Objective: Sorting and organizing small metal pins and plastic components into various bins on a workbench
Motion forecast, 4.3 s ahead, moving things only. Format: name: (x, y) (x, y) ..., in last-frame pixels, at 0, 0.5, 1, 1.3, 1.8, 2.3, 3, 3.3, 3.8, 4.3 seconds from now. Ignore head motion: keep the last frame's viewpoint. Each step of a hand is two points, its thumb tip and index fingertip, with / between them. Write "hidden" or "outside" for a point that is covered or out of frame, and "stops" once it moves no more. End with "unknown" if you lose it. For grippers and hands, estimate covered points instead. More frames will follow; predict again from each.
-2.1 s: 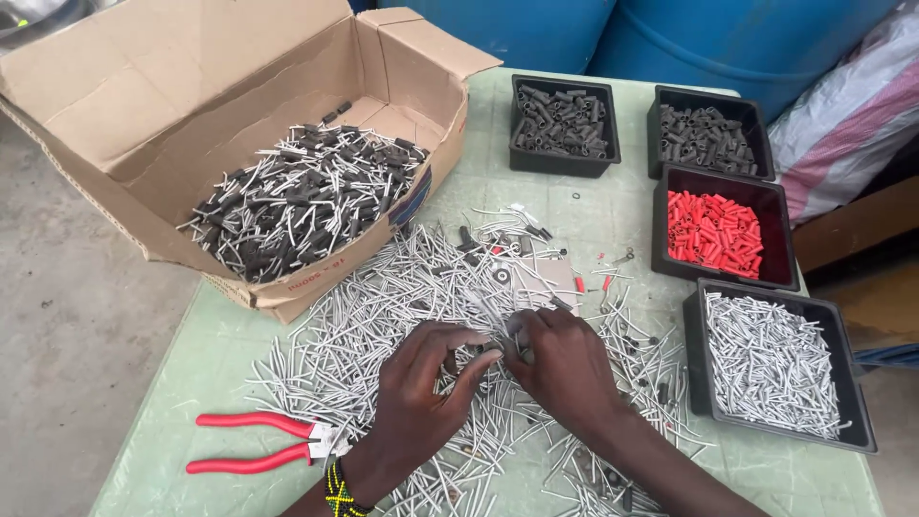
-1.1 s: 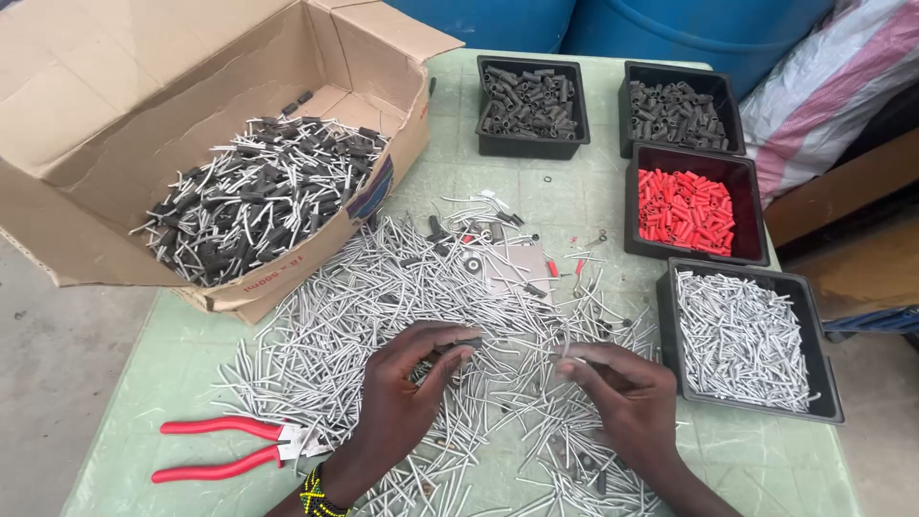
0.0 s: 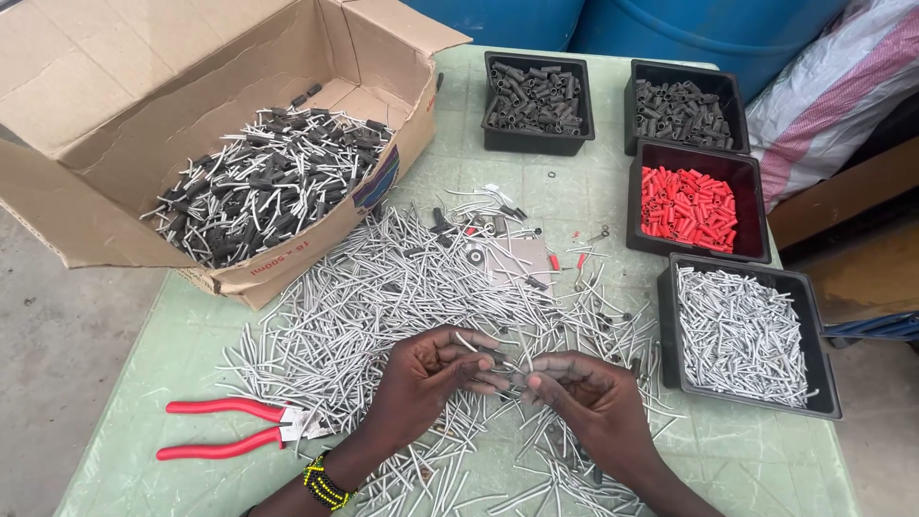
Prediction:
black plastic sleeve with wire: (485, 355) (484, 351) (486, 348) (493, 359) (503, 374) (487, 361) (463, 337) (454, 328) (477, 338) (493, 351)
thin silver metal pin: (528, 362) (522, 361) (527, 359) (523, 364) (518, 379) (511, 373) hidden hidden hidden hidden
thin silver metal pin: hidden hidden hidden hidden hidden hidden (503, 287) (540, 311) (526, 361) (522, 358)
left hand: (485, 358)/(495, 348) (477, 351)/(491, 344) (479, 352)/(490, 343) (491, 365)/(502, 353) (508, 381)/(513, 366) (476, 352)/(494, 350) (457, 332)/(470, 335) (446, 317)/(472, 326) (464, 326)/(486, 336) (483, 341)/(496, 355)
right hand: (533, 386)/(529, 370) (555, 368)/(551, 352) (559, 367)/(559, 360) (537, 377)/(535, 365) (526, 391)/(527, 367) (515, 385)/(517, 357) (502, 298)/(497, 283) (553, 324)/(554, 306) (550, 377)/(557, 374) (540, 368)/(535, 369)

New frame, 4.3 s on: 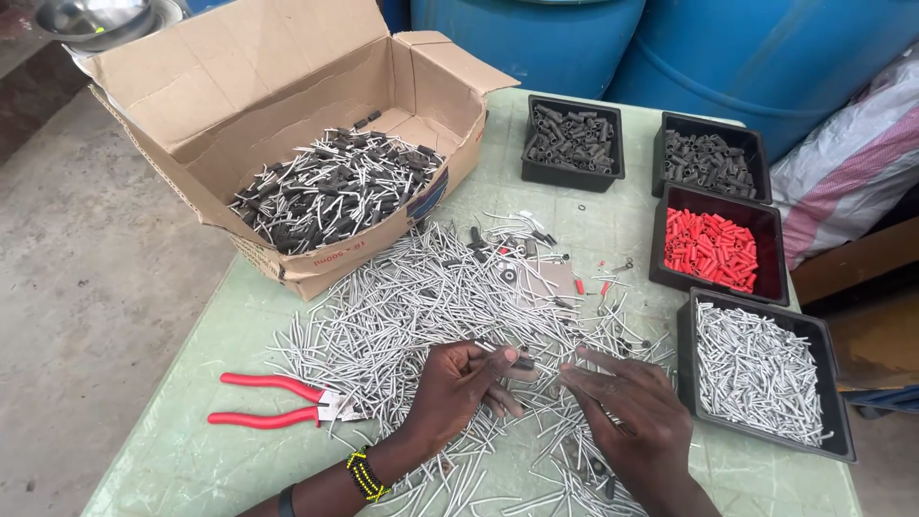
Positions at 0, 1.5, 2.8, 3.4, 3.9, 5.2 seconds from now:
left hand: (514, 350)/(523, 366) (526, 376)/(522, 378) (435, 197)/(470, 167) (472, 245)/(478, 251) (473, 287)/(485, 274) (476, 308)/(489, 301)
right hand: (567, 379)/(562, 378) (549, 392)/(545, 378) (561, 380)/(571, 329) (548, 383)/(545, 371) (542, 330)/(545, 312) (568, 327)/(558, 323)

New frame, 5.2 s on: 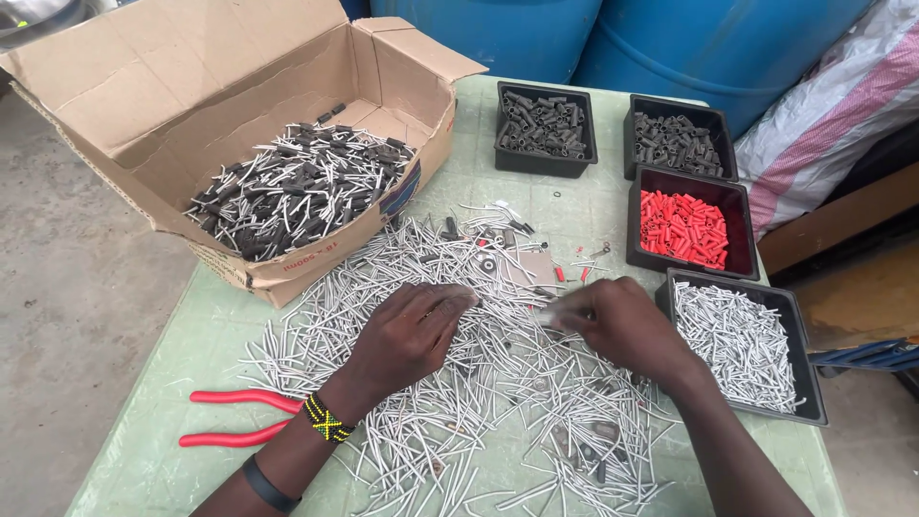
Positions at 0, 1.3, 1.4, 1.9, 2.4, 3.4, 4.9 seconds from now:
black plastic sleeve: hidden (514, 347) (516, 348) (525, 358) (516, 366) (527, 379) (514, 358)
thin silver metal pin: hidden (563, 339) (561, 345) (553, 356) (541, 366) (553, 366) (537, 362)
left hand: (462, 309)/(476, 301) (512, 354)/(530, 337) (513, 356)/(530, 341) (522, 363)/(539, 351) (523, 374)/(531, 361) (523, 380)/(529, 374) (511, 360)/(522, 354)
right hand: (556, 320)/(545, 317) (577, 361)/(569, 353) (572, 368)/(563, 363) (560, 375)/(554, 370) (547, 384)/(541, 370) (549, 383)/(555, 375) (561, 379)/(553, 363)

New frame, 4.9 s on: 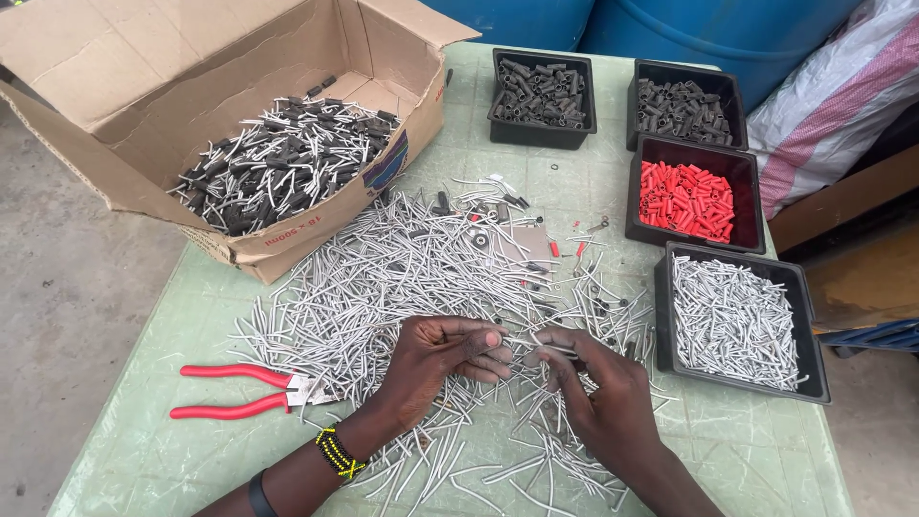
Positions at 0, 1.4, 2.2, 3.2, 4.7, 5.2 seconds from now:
black plastic sleeve: (500, 336) (505, 357) (493, 334) (509, 354) (530, 319) (353, 28)
thin silver metal pin: (523, 340) (521, 361) (517, 338) (520, 356) (506, 317) (324, 16)
left hand: (496, 338)/(509, 332) (504, 356)/(513, 350) (488, 335)/(501, 332) (504, 352)/(514, 346) (521, 390)/(525, 366) (512, 394)/(508, 386)
right hand: (547, 358)/(539, 341) (539, 372)/(526, 366) (554, 355)/(542, 339) (536, 361)/(529, 362) (543, 333)/(540, 318) (401, 59)/(401, 37)

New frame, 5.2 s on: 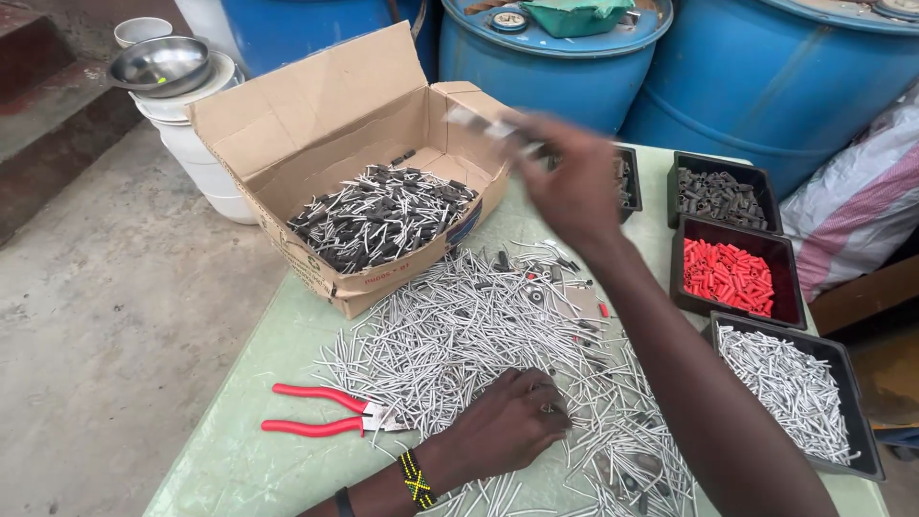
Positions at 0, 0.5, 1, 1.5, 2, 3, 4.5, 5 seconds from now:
black plastic sleeve: (503, 260) (503, 260) (503, 260) (510, 257) (522, 240) (590, 377) (599, 393) (599, 404)
left hand: (566, 435)/(562, 428) (578, 412)/(584, 397) (643, 397)/(653, 351) (489, 265)/(517, 256) (504, 247)/(522, 246) (579, 380)/(598, 368) (584, 395)/(589, 383) (592, 402)/(598, 392)
right hand: (510, 148)/(512, 133) (589, 445)/(580, 385) (617, 415)/(602, 426) (614, 419)/(599, 408) (629, 407)/(609, 389) (641, 405)/(640, 392) (631, 416)/(620, 393) (618, 429)/(608, 385)

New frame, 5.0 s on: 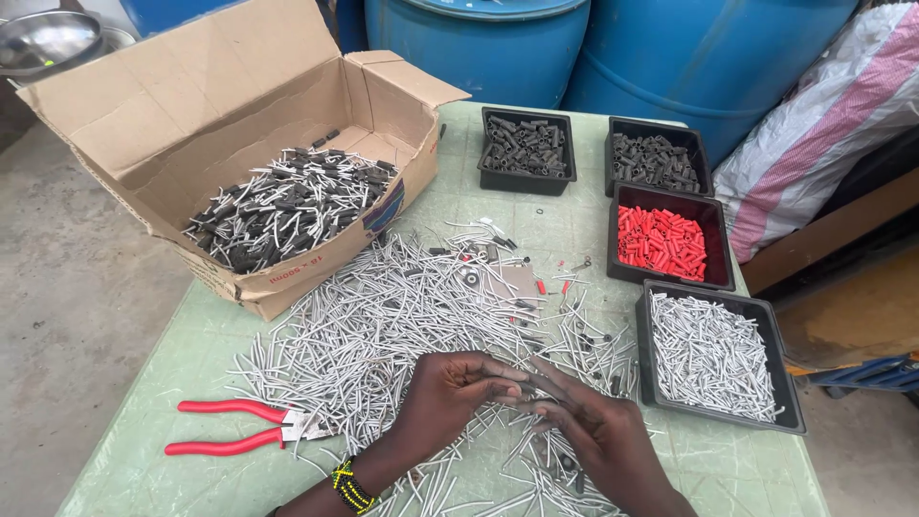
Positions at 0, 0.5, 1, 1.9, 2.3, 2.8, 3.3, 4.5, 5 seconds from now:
black plastic sleeve: (526, 388) (525, 389) (536, 385) (550, 366) (549, 368) (553, 373) (544, 376) (533, 384) (501, 376)
left hand: (517, 386)/(523, 376) (514, 384)/(525, 376) (487, 384)/(530, 378) (430, 327)/(446, 316) (439, 323)/(460, 309) (477, 335)/(479, 322) (486, 342)/(487, 335) (517, 395)/(521, 373) (488, 376)/(500, 358)
right hand: (545, 411)/(535, 367) (542, 410)/(531, 363) (537, 407)/(532, 363) (564, 380)/(549, 359) (562, 383)/(548, 360) (561, 390)/(547, 366) (554, 392)/(537, 366) (545, 396)/(529, 370) (523, 378)/(519, 385)

